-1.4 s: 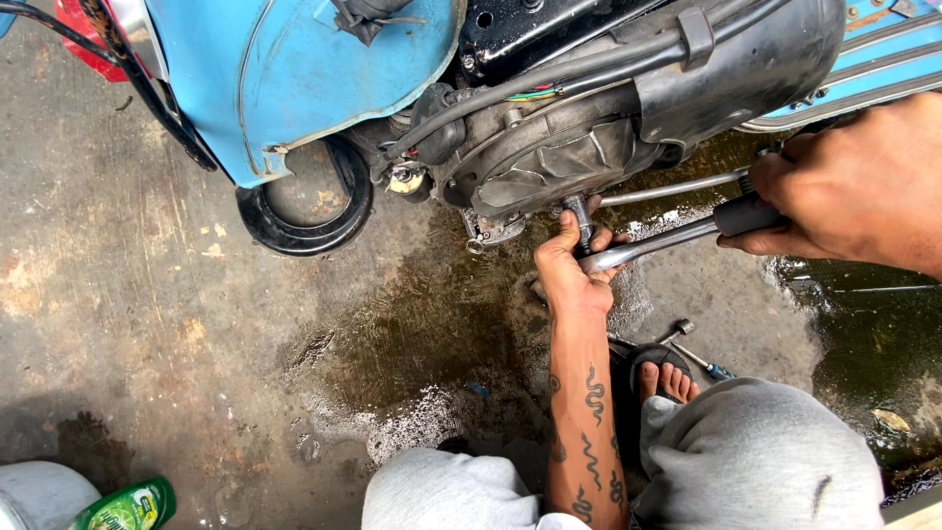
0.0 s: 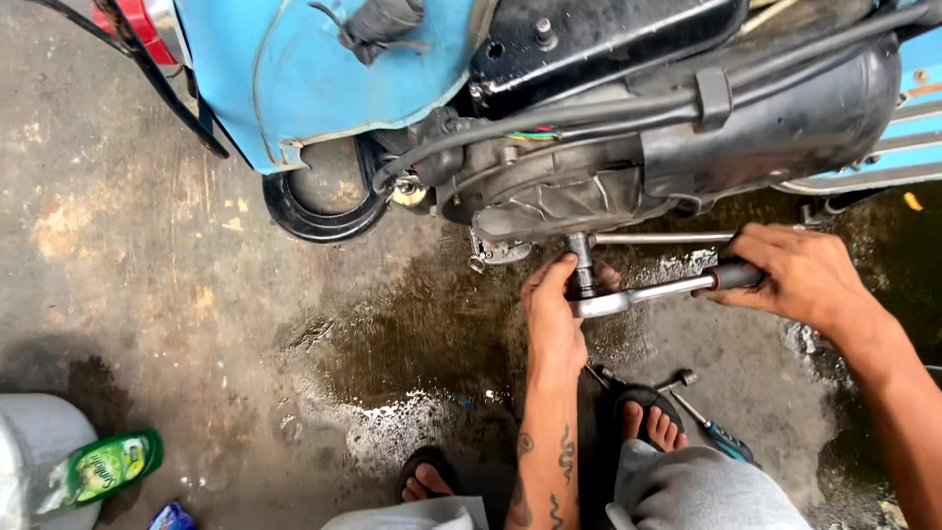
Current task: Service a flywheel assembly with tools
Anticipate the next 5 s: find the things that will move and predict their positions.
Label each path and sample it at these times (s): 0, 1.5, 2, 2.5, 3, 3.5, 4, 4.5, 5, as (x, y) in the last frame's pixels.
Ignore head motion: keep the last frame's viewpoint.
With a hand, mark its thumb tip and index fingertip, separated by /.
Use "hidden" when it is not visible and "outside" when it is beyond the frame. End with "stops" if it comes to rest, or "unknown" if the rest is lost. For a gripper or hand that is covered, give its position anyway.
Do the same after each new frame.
ratchet wrench with black and red handle: (692, 283) (716, 285) (716, 287) (716, 287) (725, 292) (702, 297) (694, 300) (707, 290) (705, 293)
left hand: (572, 262)/(590, 260) (588, 258)/(594, 254) (593, 257)/(595, 254) (589, 257)/(593, 254) (589, 257)/(597, 257) (591, 261)/(593, 257) (592, 257)/(589, 256) (595, 256)/(593, 254) (600, 256)/(596, 254)
right hand: (704, 303)/(736, 272) (743, 320)/(771, 260) (730, 317)/(780, 277) (824, 241)/(819, 269) (828, 246)/(798, 256) (749, 309)/(748, 245) (601, 335)/(608, 300) (624, 324)/(617, 295) (619, 324)/(611, 299)

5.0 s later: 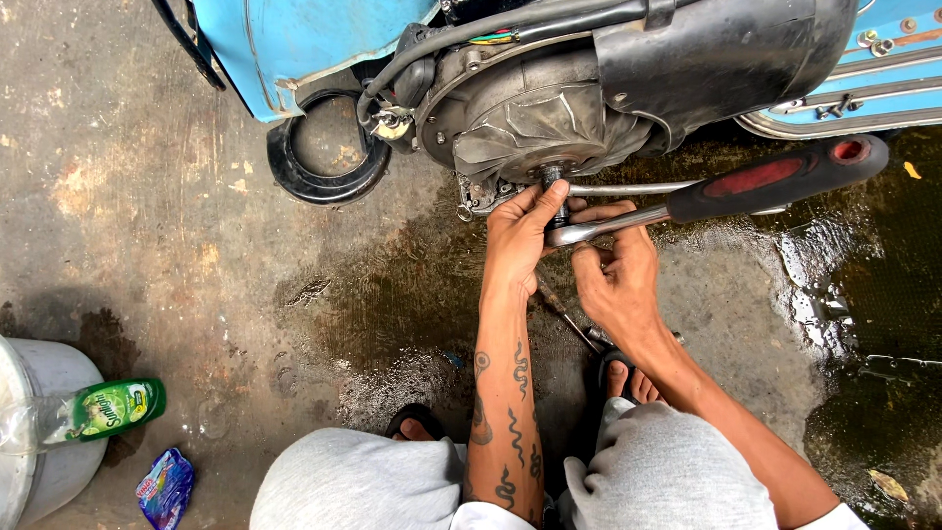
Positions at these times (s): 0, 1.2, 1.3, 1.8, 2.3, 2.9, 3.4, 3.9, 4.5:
ratchet wrench with black and red handle: (668, 212) (674, 226) (666, 222) (470, 251) (528, 247) (608, 236) (690, 214) (447, 245) (522, 244)
left hand: (571, 181)/(569, 183) (558, 189)/(569, 186) (554, 186)/(568, 186) (362, 244)/(397, 230) (461, 257)/(469, 259) (591, 222)/(560, 232) (540, 202)/(565, 204) (305, 263)/(379, 220) (445, 251)/(442, 244)
right hand: (584, 242)/(577, 217) (778, 179)/(738, 200) (705, 180)/(700, 215) (399, 242)/(426, 271) (509, 303)/(522, 296) (600, 245)/(609, 237) (879, 131)/(909, 98) (488, 260)/(491, 217) (550, 230)/(543, 209)

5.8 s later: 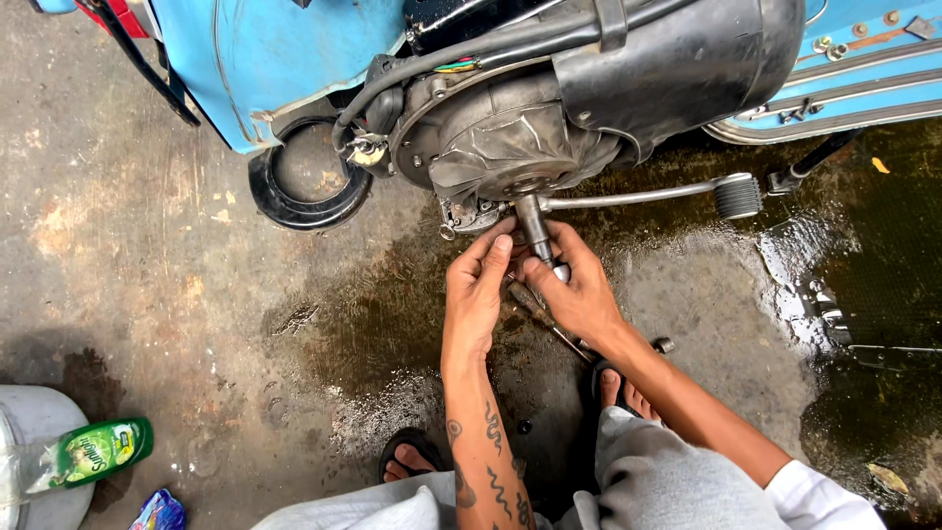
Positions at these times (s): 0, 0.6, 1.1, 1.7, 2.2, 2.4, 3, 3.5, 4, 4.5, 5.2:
ratchet wrench with black and red handle: (551, 265) (466, 270) (536, 234) (533, 271) (472, 269) (496, 264) (534, 223) (530, 252) (541, 246) (598, 217) (626, 235)
left hand: (509, 242)/(514, 223) (484, 272)/(469, 260) (451, 268)/(446, 259) (492, 260)/(501, 247) (476, 254)/(487, 236) (470, 255)/(481, 240) (471, 258)/(475, 251) (546, 247)/(507, 227) (538, 225)/(529, 221) (475, 221)/(503, 231) (566, 219)/(538, 209)
right hand: (527, 264)/(526, 229) (543, 236)/(513, 214) (525, 230)/(529, 214) (539, 248)/(522, 234) (540, 224)/(513, 211) (536, 222)/(519, 207) (525, 223)/(527, 210) (575, 221)/(551, 229) (571, 246)/(562, 251) (591, 217)/(607, 182) (613, 263)/(636, 212)

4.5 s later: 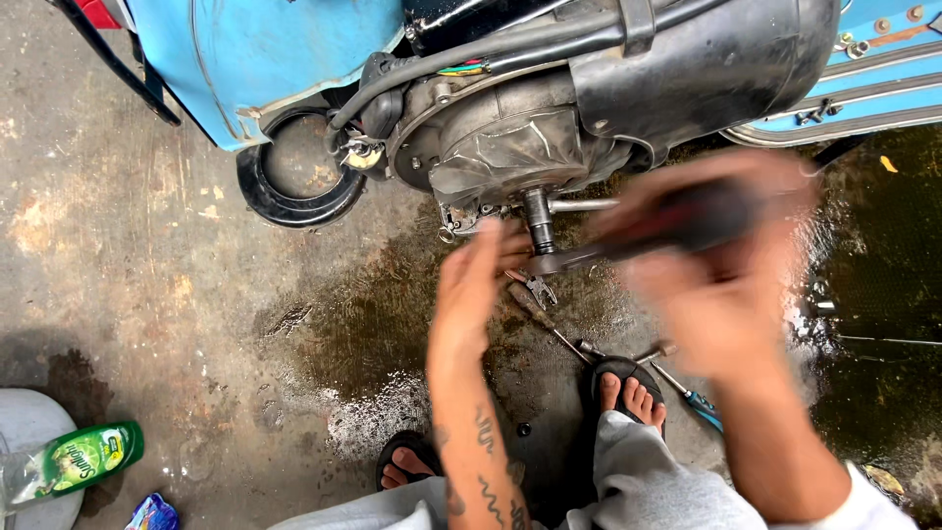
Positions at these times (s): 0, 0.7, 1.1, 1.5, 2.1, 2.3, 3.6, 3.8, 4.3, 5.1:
ratchet wrench with black and red handle: (626, 244) (639, 243) (663, 291) (603, 304) (747, 349) (743, 342) stops
blue and black screwdriver: (695, 400) (695, 400) (695, 400) (695, 400) (695, 400) (695, 400) (627, 316) (581, 304) (576, 287) (591, 295)
red-handled pliers: (533, 281) (533, 281) (533, 281) (533, 281) (521, 265) (522, 266) (536, 343) stops
left hand: (481, 229)/(509, 237) (577, 227)/(546, 213) (547, 237)/(560, 227) (520, 268)/(527, 266) (545, 290)/(542, 275) (537, 289)/(541, 275) (598, 274)/(596, 248) (543, 236)/(544, 224) (544, 240)/(528, 201) (553, 239)/(535, 194)
right hand: (614, 238)/(633, 203) (621, 268)/(646, 214) (684, 307)/(684, 269) (667, 283)/(640, 275) (808, 341)/(792, 353) (805, 338)/(782, 353) (598, 298)/(587, 299) (561, 318)/(555, 317) (555, 285)/(549, 296) (565, 283)/(561, 305)

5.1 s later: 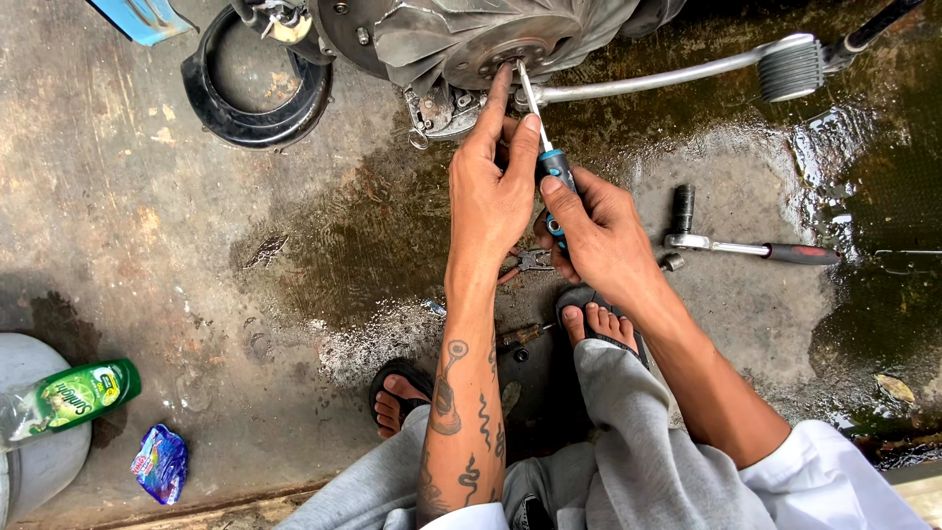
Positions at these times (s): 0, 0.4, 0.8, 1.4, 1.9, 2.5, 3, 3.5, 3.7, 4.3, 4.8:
blue and black screwdriver: (552, 156) (544, 155) (544, 154) (549, 150) (548, 150) (541, 155) (653, 263) (705, 321) stops
Y-shaped socket wrench: (662, 265) (662, 265) (662, 265) (662, 265) (662, 265) (662, 265) (662, 265) (713, 274) (758, 253) (546, 185) (514, 169)
left hand: (529, 123)/(507, 66) (524, 128)/(503, 71) (526, 128)/(509, 73) (533, 126)/(504, 63) (528, 132)/(507, 79) (512, 128)/(501, 78) (567, 259)/(567, 247) (588, 263)/(592, 256) (624, 265)/(639, 245) (488, 142)/(496, 121) (481, 141)/(493, 115)
right hand: (546, 180)/(543, 209) (541, 179)/(538, 209) (540, 181)/(540, 204) (546, 173)/(547, 204) (541, 176)/(538, 197) (539, 176)/(543, 203) (644, 283)/(666, 277) (658, 296)/(671, 300) (613, 287)/(621, 277) (536, 160)/(514, 136) (534, 136)/(498, 108)

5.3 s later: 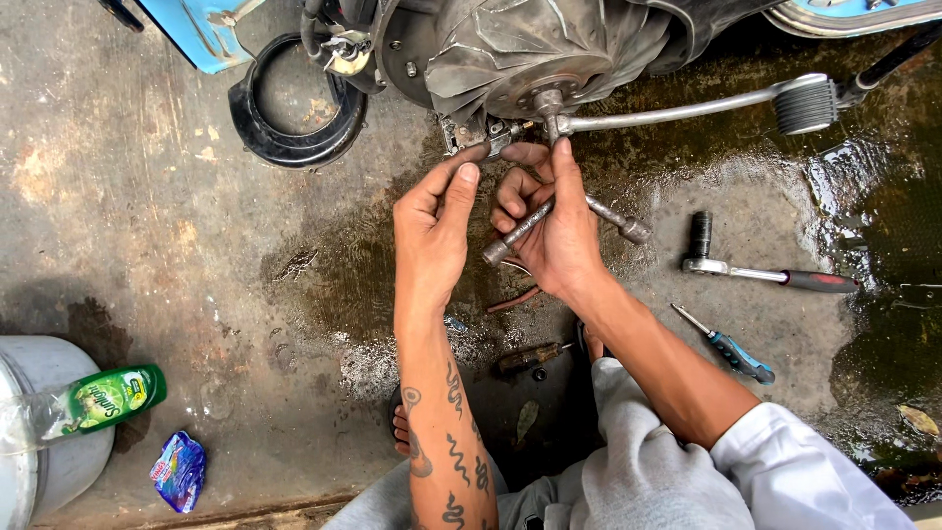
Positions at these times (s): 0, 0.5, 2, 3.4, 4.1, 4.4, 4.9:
Y-shaped socket wrench: (567, 199) (548, 190) (561, 193) (573, 213) (621, 277) (660, 286) (659, 289)
small metal nut: hidden hidden hidden hidden (552, 281) (554, 271) (569, 264)
left hand: (467, 169)/(482, 147) (464, 168)/(481, 153) (484, 166)/(498, 147) (573, 217)/(569, 191) (531, 245)/(558, 247) (520, 236)/(571, 212) (528, 243)/(590, 183)
right hand: (572, 145)/(510, 149) (540, 150)/(523, 165) (561, 129)/(522, 140) (557, 244)/(581, 178) (621, 283)/(644, 293) (653, 301)/(647, 288) (569, 279)/(575, 233)

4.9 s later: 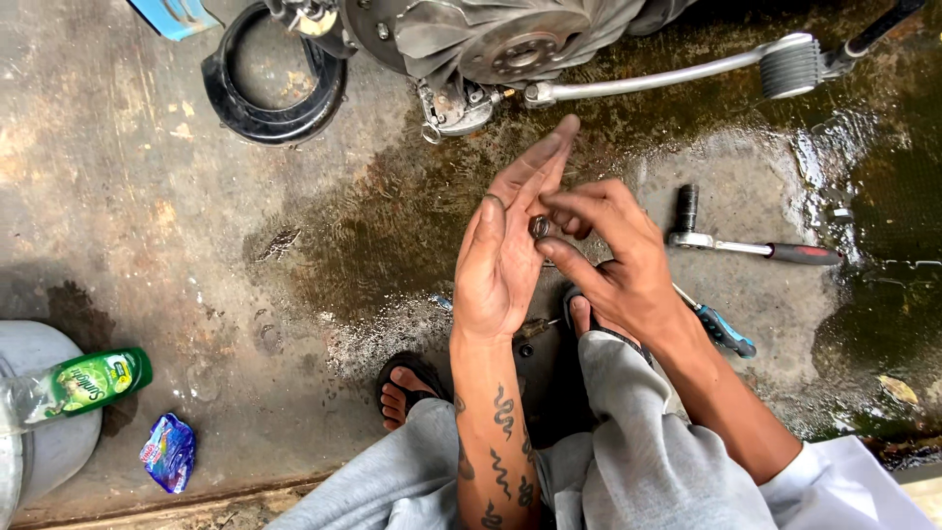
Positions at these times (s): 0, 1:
Y-shaped socket wrench: (641, 259) (622, 264)
left hand: (493, 202)/(558, 138) (534, 247)/(535, 231)
right hand: (543, 245)/(548, 197) (563, 253)/(581, 212)

